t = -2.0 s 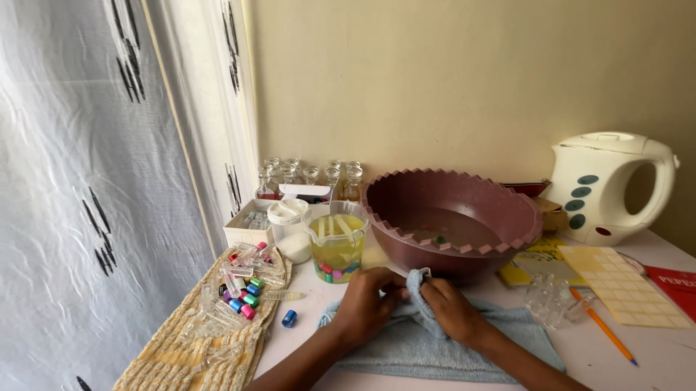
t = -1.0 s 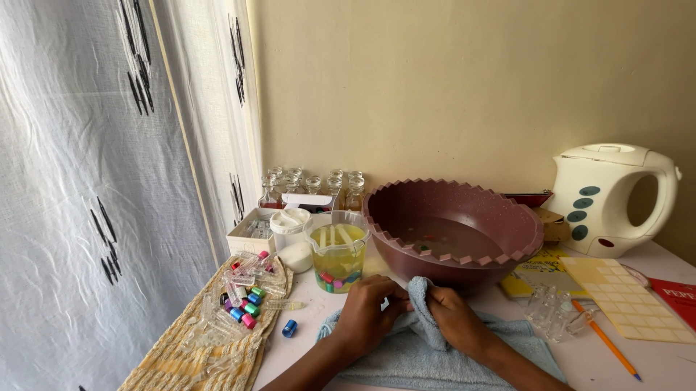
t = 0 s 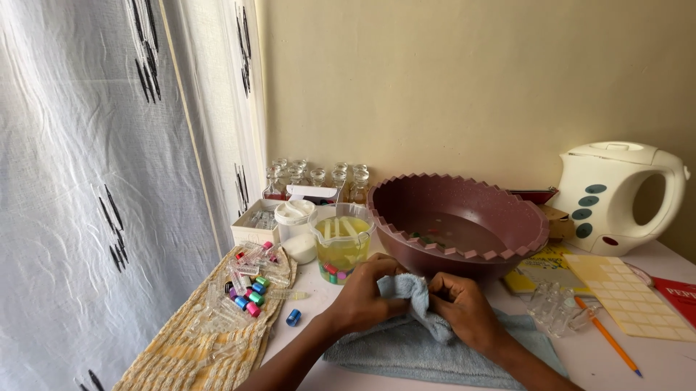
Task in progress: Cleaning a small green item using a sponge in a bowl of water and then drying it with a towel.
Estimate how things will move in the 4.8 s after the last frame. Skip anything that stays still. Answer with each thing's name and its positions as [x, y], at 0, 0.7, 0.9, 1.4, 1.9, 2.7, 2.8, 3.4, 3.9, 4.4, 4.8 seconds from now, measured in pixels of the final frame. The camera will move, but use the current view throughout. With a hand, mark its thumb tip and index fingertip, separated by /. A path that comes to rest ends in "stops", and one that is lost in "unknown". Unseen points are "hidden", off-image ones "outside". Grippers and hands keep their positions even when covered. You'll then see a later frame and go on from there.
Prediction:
left hand: [403, 307]/[412, 280] [413, 294]/[403, 295] [412, 297]/[408, 295] [412, 291]/[413, 285] [409, 286]/[409, 276] [417, 283]/[405, 287] [418, 285]/[400, 291] [412, 292]/[396, 297] [412, 292]/[398, 296] [416, 290]/[386, 298] [414, 290]/[391, 301]
right hand: [418, 293]/[425, 305] [414, 293]/[401, 285] [420, 286]/[401, 279] [416, 286]/[403, 269] [418, 279]/[405, 296] [418, 274]/[418, 296] [418, 275]/[409, 290] [419, 275]/[420, 303] [420, 277]/[409, 296] [419, 276]/[403, 289] [422, 276]/[413, 298]

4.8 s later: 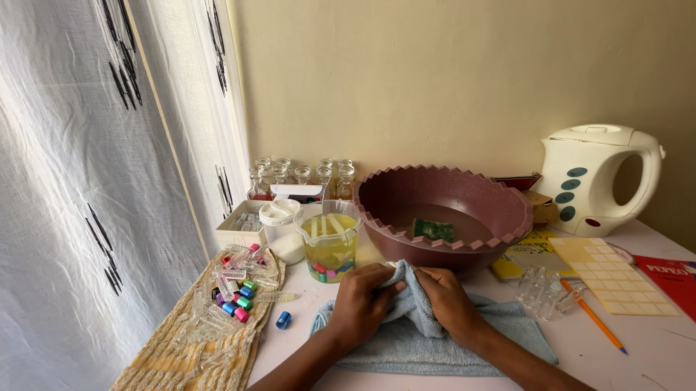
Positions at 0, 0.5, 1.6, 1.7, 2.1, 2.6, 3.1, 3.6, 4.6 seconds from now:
left hand: [403, 282]/[380, 294] [400, 270]/[393, 284] [405, 270]/[395, 294] [408, 272]/[379, 292] [407, 277]/[394, 286] [403, 273]/[407, 276] [405, 305]/[420, 305] [424, 355]/[422, 315] [426, 363]/[417, 298]
right hand: [410, 267]/[403, 290] [413, 275]/[404, 279] [410, 275]/[407, 262] [413, 272]/[408, 263] [409, 273]/[408, 269] [409, 280]/[406, 269] [435, 332]/[432, 324] [432, 330]/[419, 330] [404, 324]/[406, 325]

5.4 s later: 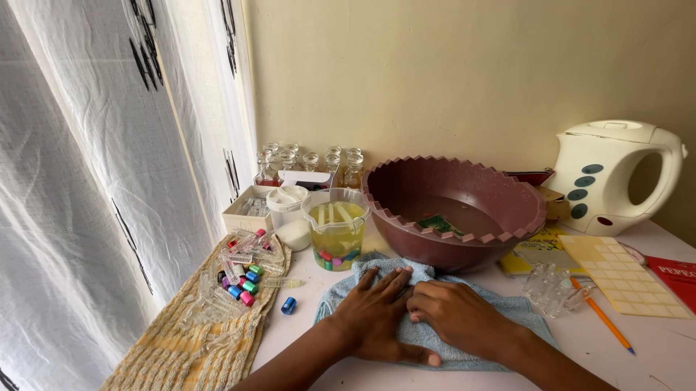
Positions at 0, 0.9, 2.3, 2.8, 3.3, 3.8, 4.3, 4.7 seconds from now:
left hand: [434, 364]/[424, 284] [435, 369]/[420, 286] [444, 354]/[454, 322] [449, 364]/[448, 313] [451, 363]/[447, 306] [449, 367]/[445, 302] [451, 348]/[448, 309] [440, 350]/[443, 324]
right hand: [412, 315]/[410, 313] [420, 323]/[422, 326] [454, 339]/[461, 337] [446, 348]/[452, 353] [438, 326]/[440, 330] [442, 336]/[445, 341] [449, 332]/[447, 330] [439, 332]/[441, 333]

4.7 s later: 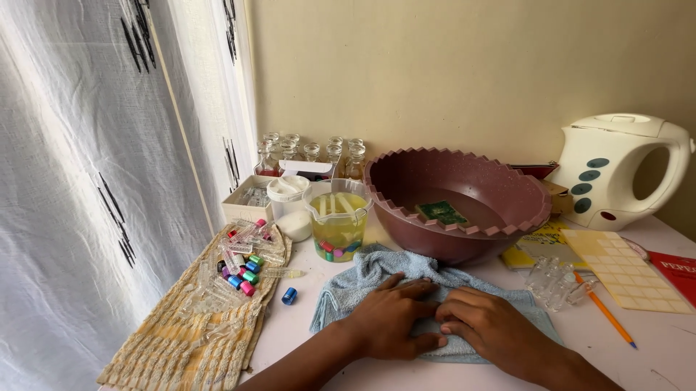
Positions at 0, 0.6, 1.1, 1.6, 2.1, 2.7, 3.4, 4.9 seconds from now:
left hand: [441, 342]/[443, 316] [444, 345]/[444, 307] [446, 348]/[435, 288] [446, 351]/[435, 291] [447, 348]/[437, 291] [439, 354]/[436, 292] [430, 346]/[437, 290] [432, 355]/[449, 306]
right hand: [439, 324]/[441, 325] [463, 323]/[471, 325] [468, 331]/[477, 330] [471, 322]/[473, 326] [460, 324]/[458, 329] [432, 341]/[428, 337] [465, 326]/[475, 332] [445, 342]/[453, 345]

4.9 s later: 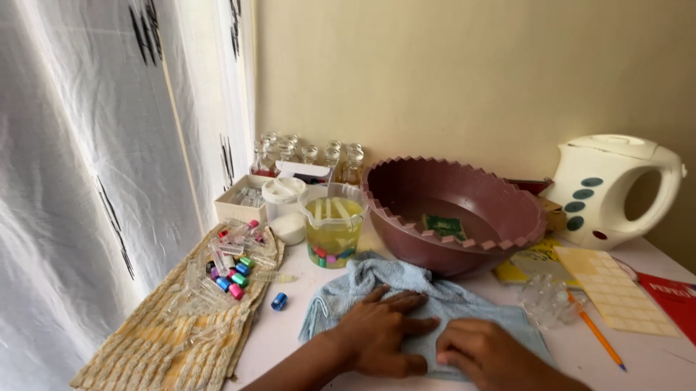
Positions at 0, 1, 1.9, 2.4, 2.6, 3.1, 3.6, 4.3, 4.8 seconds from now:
small clear roller cap: hidden hidden hidden hidden hidden hidden [453, 306] [512, 258] hidden
left hand: [422, 368]/[440, 318] [439, 362]/[444, 332] [445, 362]/[440, 310] [446, 361]/[441, 308] [446, 362]/[442, 311] [445, 363]/[448, 309] [463, 311]/[456, 304] [481, 307]/[454, 298] [457, 332]/[437, 320]
right hand: [435, 356]/[443, 358] [440, 343]/[440, 342] [454, 335]/[463, 342] [454, 347]/[461, 353] [486, 333]/[491, 337] [475, 321]/[476, 325] [464, 298]/[463, 317] [517, 264]/[510, 251] [547, 278]/[550, 281]

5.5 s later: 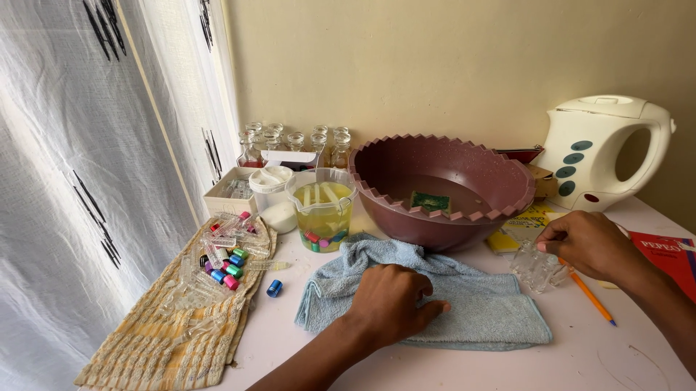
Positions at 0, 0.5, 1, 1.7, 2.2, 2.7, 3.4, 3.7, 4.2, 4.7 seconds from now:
left hand: [446, 305]/[421, 301] [444, 310]/[423, 299] [445, 313]/[424, 301] [443, 316]/[418, 307] [444, 310]/[410, 307] [360, 171]/[356, 173] [353, 173]/[344, 174] [395, 161]/[389, 156] [398, 199]/[407, 195] [402, 203]/[409, 196]
right hand: [539, 245]/[541, 251] [536, 250]/[539, 255] [539, 251]/[540, 256] [537, 250]/[538, 255] [552, 217]/[556, 232] [481, 176]/[508, 201] [449, 221]/[409, 215] [402, 219]/[418, 232] [435, 225]/[420, 237] [467, 218]/[446, 202]

